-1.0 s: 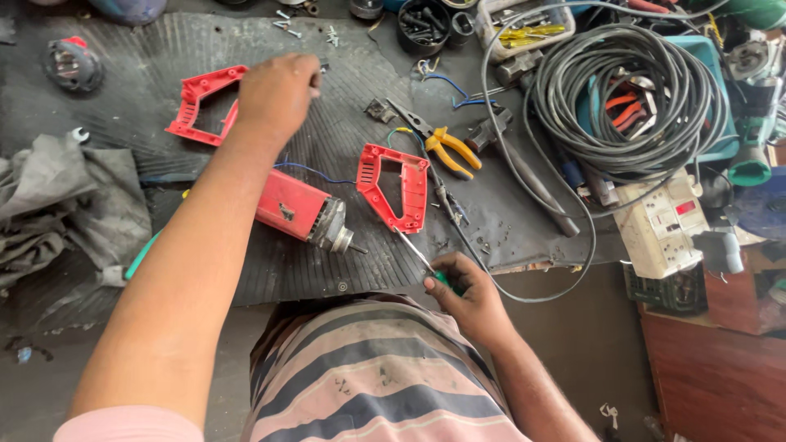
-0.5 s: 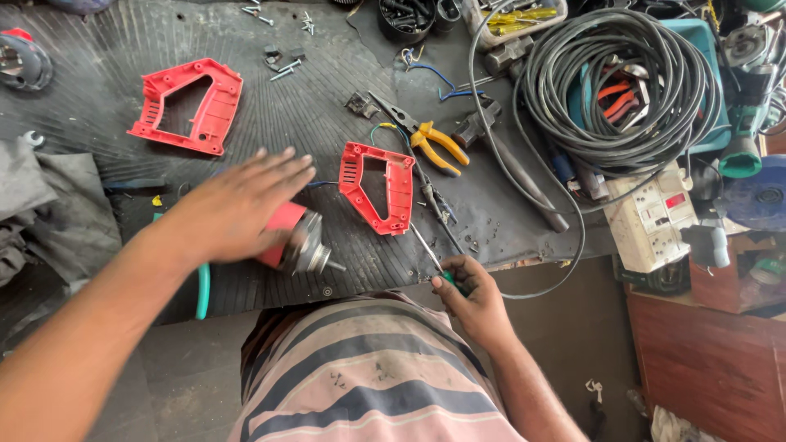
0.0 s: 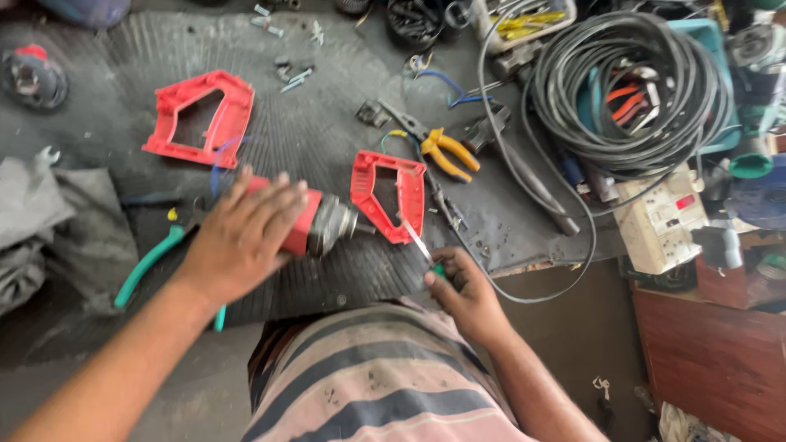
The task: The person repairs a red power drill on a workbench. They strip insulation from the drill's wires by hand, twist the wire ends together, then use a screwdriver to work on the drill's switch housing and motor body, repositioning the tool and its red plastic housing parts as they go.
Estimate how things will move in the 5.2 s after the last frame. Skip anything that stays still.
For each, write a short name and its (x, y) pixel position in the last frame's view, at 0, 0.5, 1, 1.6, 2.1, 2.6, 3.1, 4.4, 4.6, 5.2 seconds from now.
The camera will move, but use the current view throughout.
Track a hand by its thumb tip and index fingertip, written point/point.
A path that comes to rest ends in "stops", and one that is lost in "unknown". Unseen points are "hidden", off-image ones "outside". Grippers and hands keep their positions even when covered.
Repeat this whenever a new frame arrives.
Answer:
red drill motor body: (295, 217) (279, 228) (272, 233) stops
green-handled screwdriver: (434, 264) (383, 284) (381, 289) (371, 299) (381, 294) (380, 286) (376, 290) (382, 293) (380, 296) (380, 300)
left hand: (289, 259)/(303, 202) (332, 274)/(333, 219) (315, 274)/(328, 215) (317, 275)/(330, 217) (318, 276)/(332, 214) (319, 276)/(338, 210) (319, 277)/(340, 200) (348, 298)/(336, 285) (346, 298)/(336, 286) (339, 291)/(338, 281)
right hand: (428, 279)/(429, 262) (386, 301)/(391, 279) (385, 305)/(389, 284) (377, 311)/(378, 297) (386, 306)/(387, 296) (385, 289)/(381, 290) (380, 304)/(378, 298) (394, 309)/(389, 290) (397, 307)/(382, 314) (399, 317)/(397, 301)

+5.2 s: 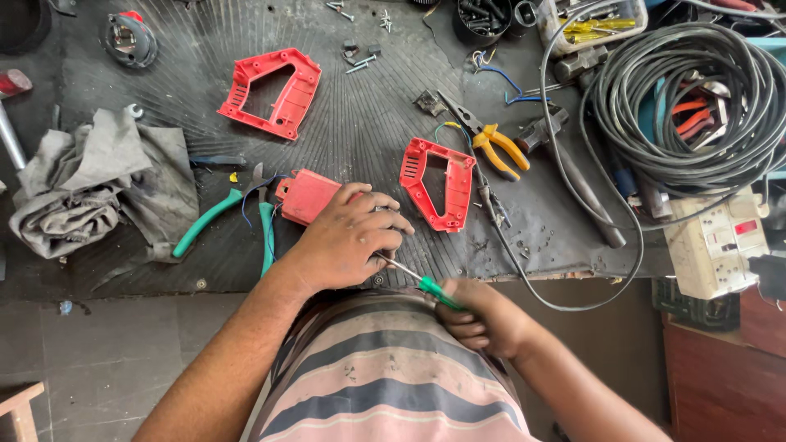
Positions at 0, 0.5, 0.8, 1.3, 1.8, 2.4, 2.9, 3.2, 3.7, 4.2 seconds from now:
green-handled screwdriver: (422, 281) (427, 278) (426, 279) (427, 275) (430, 277) (432, 277) (429, 279) (431, 279) (428, 280) (467, 269)
left hand: (387, 264)/(388, 254) (401, 272)/(389, 257) (394, 275)/(387, 257) (393, 276)/(388, 254) (395, 272)/(391, 255) (406, 277)/(393, 261) (396, 270)/(392, 256) (398, 274)/(394, 257) (392, 273)/(392, 250) (374, 263)/(385, 253)
right hand: (440, 299)/(439, 284) (441, 295)/(440, 282) (438, 293)/(440, 293) (443, 296)/(442, 277) (442, 292)/(446, 283) (449, 298)/(460, 286) (446, 292)/(445, 283) (442, 295)/(453, 287) (439, 288)/(442, 291) (466, 283)/(485, 274)

